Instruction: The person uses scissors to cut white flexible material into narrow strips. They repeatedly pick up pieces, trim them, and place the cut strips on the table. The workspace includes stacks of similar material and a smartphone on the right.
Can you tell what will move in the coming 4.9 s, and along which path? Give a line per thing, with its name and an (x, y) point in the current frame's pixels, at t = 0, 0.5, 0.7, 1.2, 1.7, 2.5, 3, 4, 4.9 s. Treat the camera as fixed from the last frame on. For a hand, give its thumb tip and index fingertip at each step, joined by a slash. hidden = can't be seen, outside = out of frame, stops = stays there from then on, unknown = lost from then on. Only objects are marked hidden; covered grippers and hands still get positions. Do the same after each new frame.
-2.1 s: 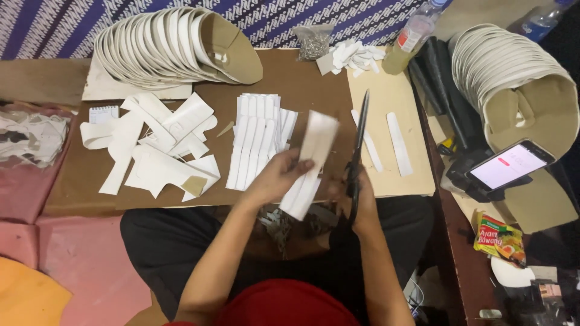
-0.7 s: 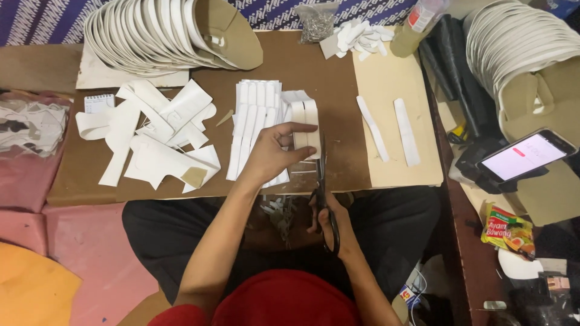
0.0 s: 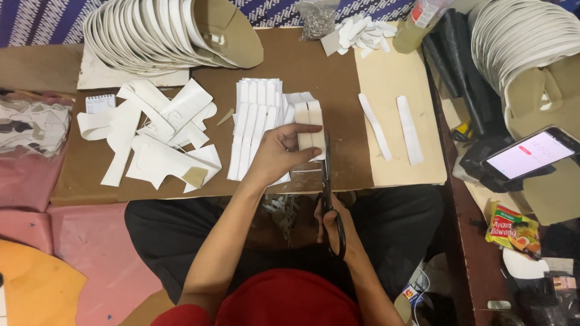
large black scissors: (327, 192) (330, 191) (333, 191) (331, 193) (337, 190) (337, 182) (341, 180) (343, 176) (345, 172)
white marked sheet piece: (310, 129) (313, 129) (319, 134) (315, 133) (320, 122) (313, 124) (321, 142) (325, 146) (327, 163)
left hand: (314, 156)/(315, 132) (318, 160)/(315, 125) (326, 167)/(324, 129) (325, 153)/(319, 106) (325, 144)/(321, 111) (316, 128)/(317, 112) (325, 149)/(323, 124) (329, 153)/(327, 128) (332, 153)/(327, 117)
right hand: (332, 211)/(314, 216) (331, 212)/(320, 220) (335, 210)/(321, 212) (327, 204)/(324, 221) (341, 208)/(321, 218) (342, 199)/(326, 209) (341, 196)/(325, 171) (331, 185)/(323, 187) (341, 187)/(325, 194)

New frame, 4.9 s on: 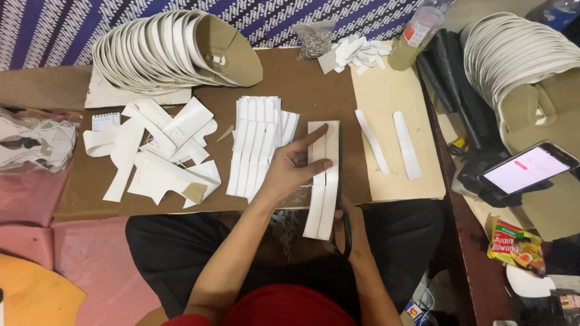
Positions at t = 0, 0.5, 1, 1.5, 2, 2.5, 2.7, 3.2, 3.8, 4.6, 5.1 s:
large black scissors: (341, 188) (347, 184) (344, 188) (343, 200) (347, 199) (348, 202) (351, 196) (342, 196) (345, 198) stops
white marked sheet piece: (324, 179) (328, 184) (314, 177) (305, 166) (311, 165) (324, 149) (334, 143) (308, 136) (317, 138) (340, 131) (344, 136)
left hand: (328, 169)/(323, 135) (331, 166)/(320, 131) (338, 164)/(330, 169) (328, 164)/(318, 164) (335, 166)/(324, 165) (335, 166)/(336, 113) (329, 120)/(315, 87) (337, 156)/(327, 137) (338, 162)/(330, 139) (347, 165)/(333, 138) (341, 168)/(334, 135)
right hand: (336, 203)/(322, 209) (347, 190)/(337, 170) (346, 219)/(325, 204) (353, 229)/(330, 224) (357, 230)/(331, 217) (365, 226)/(332, 223) (373, 208)/(331, 222) (343, 221)/(318, 214) (342, 220)/(325, 218) (354, 209)/(360, 225) (355, 228)/(322, 220)

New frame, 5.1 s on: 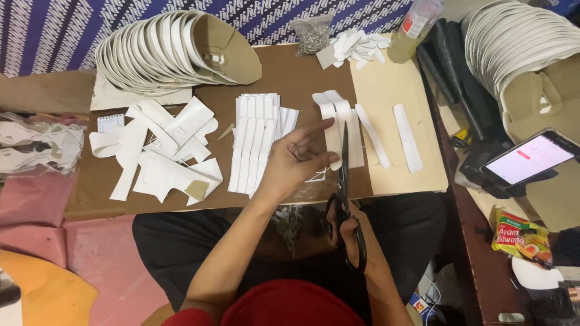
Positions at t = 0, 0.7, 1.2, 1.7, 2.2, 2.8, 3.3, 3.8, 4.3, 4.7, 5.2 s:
large black scissors: (343, 193) (340, 193) (340, 193) (340, 189) (336, 193) (331, 193) (337, 190) (341, 188) stops
white marked sheet piece: (340, 129) (338, 133) (335, 133) (335, 129) (326, 121) (319, 124) (332, 137) (336, 143) (336, 143) (333, 143) (336, 147)
left hand: (338, 161)/(330, 128) (333, 161)/(330, 121) (331, 163)/(329, 123) (334, 160)/(331, 122) (326, 159)/(321, 112) (314, 137)/(317, 117) (326, 149)/(322, 126) (329, 154)/(326, 130) (330, 157)/(326, 131) (325, 143)/(323, 115) (329, 152)/(328, 124)
right hand: (352, 220)/(322, 213) (349, 225)/(323, 218) (339, 225)/(332, 232) (342, 213)/(334, 226) (345, 215)/(326, 223) (336, 223)/(328, 226) (335, 212)/(327, 174) (338, 210)/(320, 206) (328, 211)/(320, 190) (333, 217)/(314, 193) (335, 211)/(323, 211)

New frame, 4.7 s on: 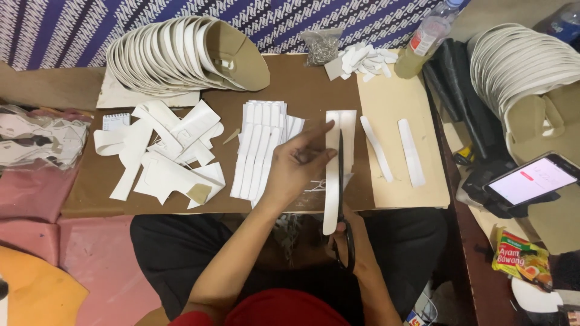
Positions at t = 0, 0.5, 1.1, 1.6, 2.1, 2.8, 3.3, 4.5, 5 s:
large black scissors: (342, 199) (343, 195) (343, 187) (336, 183) (337, 186) (340, 184) (343, 185) (342, 163) (330, 181)
white marked sheet piece: (341, 154) (343, 159) (345, 161) (341, 162) (345, 166) (378, 174) stops
narrow white strip with rounded ends: hidden hidden hidden (324, 182) (318, 182) (321, 161) (320, 159) (302, 129) (337, 152)
left hand: (333, 154)/(332, 126) (335, 163)/(336, 135) (335, 175)/(332, 149) (333, 146)/(328, 152) (327, 147)/(326, 158) (334, 146)/(335, 151) (335, 153)/(336, 156) (313, 124)/(320, 123) (340, 123)/(340, 123)
right hand: (337, 228)/(317, 203) (339, 222)/(326, 221) (343, 210)/(322, 212) (338, 205)/(317, 208) (325, 199)/(321, 209) (336, 202)/(321, 215) (342, 208)/(324, 214) (345, 188)/(354, 184) (346, 187)/(346, 183)

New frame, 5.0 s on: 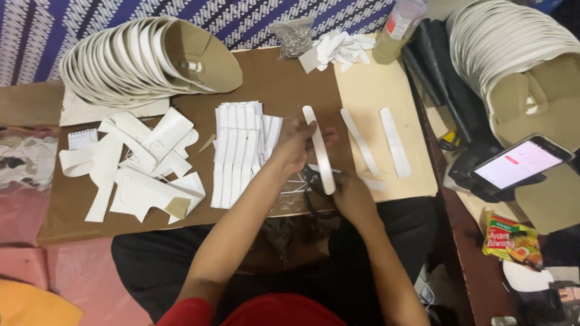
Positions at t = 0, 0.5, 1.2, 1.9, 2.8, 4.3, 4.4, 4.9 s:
large black scissors: (313, 181) (311, 173) (311, 173) (311, 173) (309, 179) (314, 266) (309, 276) (308, 262)
white marked sheet piece: (353, 177) (353, 177) (353, 177) (353, 177) (362, 164) (228, 228) (242, 228) (252, 250)
narrow white strip with rounded ends: (319, 149) (368, 140) (400, 140) (401, 135) (388, 156) stops
left hand: (317, 121)/(318, 120) (360, 124)/(358, 126) (385, 135)/(386, 140) (331, 127)/(333, 121) (349, 169)/(358, 158) (286, 194)/(280, 158) (291, 197)/(286, 162) (298, 210)/(293, 175)
right hand: (330, 185)/(330, 181) (372, 153)/(374, 146) (399, 144)/(402, 137) (385, 138)/(400, 131) (316, 186)/(334, 169) (320, 279)/(304, 256) (315, 288)/(300, 260) (325, 290)/(298, 255)

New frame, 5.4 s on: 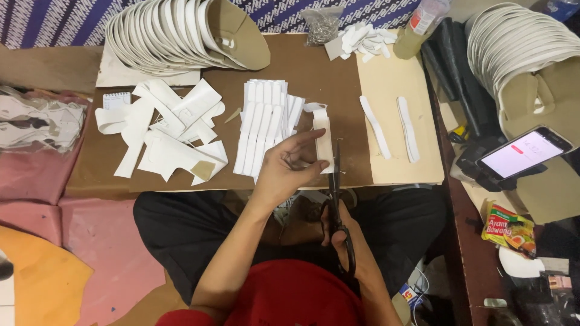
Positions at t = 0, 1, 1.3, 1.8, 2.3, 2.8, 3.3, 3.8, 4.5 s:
white marked sheet piece: (323, 138) (318, 139) (317, 142) (323, 148) (324, 149) (315, 131) (314, 135) (322, 155) (330, 166)
left hand: (326, 165)/(324, 134) (323, 164)/(320, 133) (319, 159)/(315, 125) (328, 172)/(323, 134) (328, 171)/(323, 133) (322, 162)/(318, 124) (322, 164)/(313, 120) (322, 163)/(319, 133) (328, 172)/(328, 143)
right hand: (342, 236)/(317, 217) (323, 221)/(324, 229) (337, 238)/(316, 233) (343, 240)/(320, 229) (329, 225)/(326, 234) (334, 237)/(325, 238) (322, 223)/(324, 240) (338, 233)/(316, 200) (343, 233)/(324, 187)

